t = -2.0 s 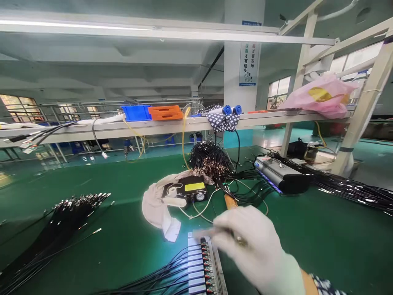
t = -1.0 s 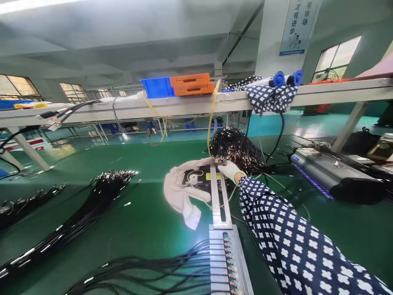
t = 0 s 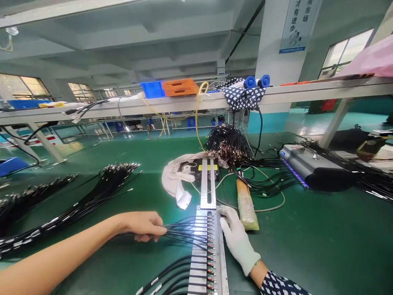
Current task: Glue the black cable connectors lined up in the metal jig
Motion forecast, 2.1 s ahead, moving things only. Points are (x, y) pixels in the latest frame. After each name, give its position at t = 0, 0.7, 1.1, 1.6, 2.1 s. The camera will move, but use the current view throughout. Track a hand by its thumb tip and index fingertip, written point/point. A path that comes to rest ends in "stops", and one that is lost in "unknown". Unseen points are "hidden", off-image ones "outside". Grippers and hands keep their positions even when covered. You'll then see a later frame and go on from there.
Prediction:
bundle of black cables: (123, 229) (136, 220) (115, 220) stops
bundle of black cables: (163, 283) (163, 283) (163, 283) outside (149, 294)
left hand: (167, 231)/(154, 236) (160, 221)/(146, 233) (161, 271)/(167, 248) outside/(145, 288) outside

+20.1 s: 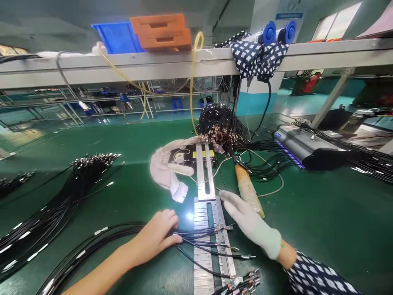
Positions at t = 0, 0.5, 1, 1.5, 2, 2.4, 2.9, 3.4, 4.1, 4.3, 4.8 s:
single black cable with connector: hidden hidden (186, 214) (191, 209) (189, 211) (196, 213) stops
single black cable with connector: hidden hidden hidden hidden hidden hidden (185, 250) (181, 229) (185, 224) stops
left hand: (183, 237)/(176, 234) (178, 243)/(179, 247) (186, 224)/(188, 229) (186, 222)/(197, 221) (187, 227)/(201, 223) (198, 235)/(205, 235) (187, 253)/(190, 260) (180, 230)/(179, 236) (185, 228)/(197, 226) (185, 229)/(197, 226) (181, 235)/(197, 229)
right hand: (224, 202)/(218, 197) (218, 213)/(214, 204) (228, 217)/(224, 204) (227, 218)/(223, 206) (225, 218)/(221, 207) stops

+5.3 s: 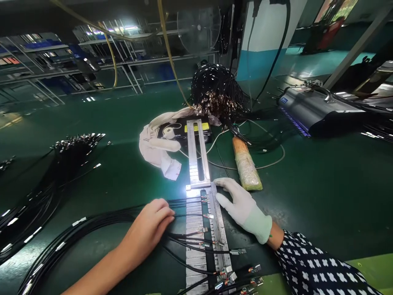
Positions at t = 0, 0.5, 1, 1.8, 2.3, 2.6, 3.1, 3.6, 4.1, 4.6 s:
single black cable with connector: (172, 216) (177, 205) (180, 204) (171, 208) stops
single black cable with connector: hidden hidden hidden (169, 241) (185, 219) (176, 226) (166, 233) (163, 223) (178, 216) (181, 211)
left hand: (173, 217)/(175, 220) (178, 211)/(190, 206) (179, 210)/(193, 206) (170, 242)/(173, 242) (192, 218)/(193, 225) (174, 228)/(174, 225) (164, 231)/(164, 229) (152, 223)/(152, 218) (182, 217)/(186, 218) (183, 216)/(194, 211)
right hand: (218, 194)/(214, 185) (218, 194)/(213, 184) (218, 195)/(213, 185) (219, 195)/(213, 187) (221, 200)/(215, 192) stops

